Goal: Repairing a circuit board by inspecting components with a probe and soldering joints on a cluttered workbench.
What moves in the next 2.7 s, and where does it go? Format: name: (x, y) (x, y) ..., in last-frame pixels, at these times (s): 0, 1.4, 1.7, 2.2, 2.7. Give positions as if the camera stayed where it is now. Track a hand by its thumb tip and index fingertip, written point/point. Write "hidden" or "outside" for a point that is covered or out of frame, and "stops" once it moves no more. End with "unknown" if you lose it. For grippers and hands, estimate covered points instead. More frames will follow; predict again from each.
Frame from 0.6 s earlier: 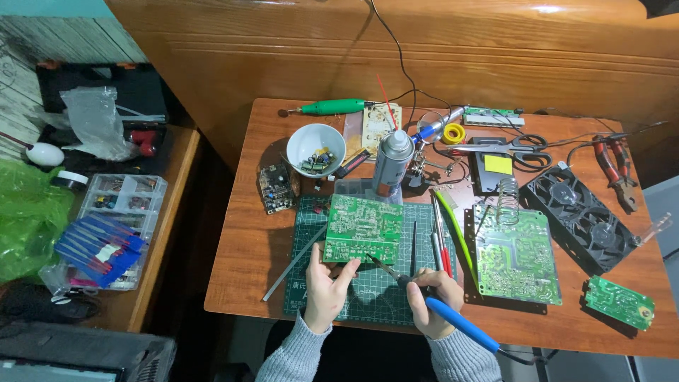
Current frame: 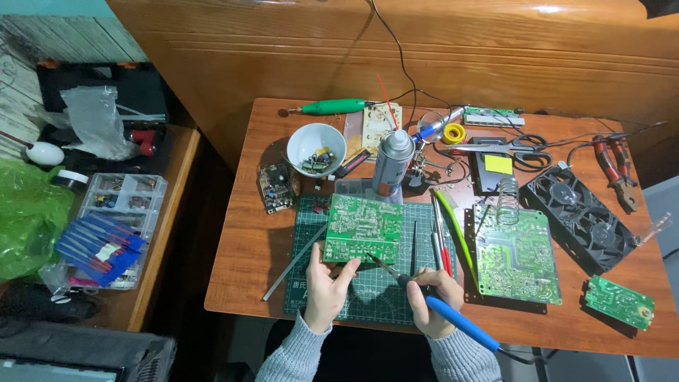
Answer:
left hand: (357, 258)/(342, 243) (357, 259)/(342, 240) (357, 258)/(341, 241) (356, 258)/(340, 240) (356, 257)/(331, 234)
right hand: (412, 282)/(417, 290) (411, 282)/(415, 289) (411, 283)/(415, 289) (417, 283)/(420, 288) (424, 274)/(429, 279)

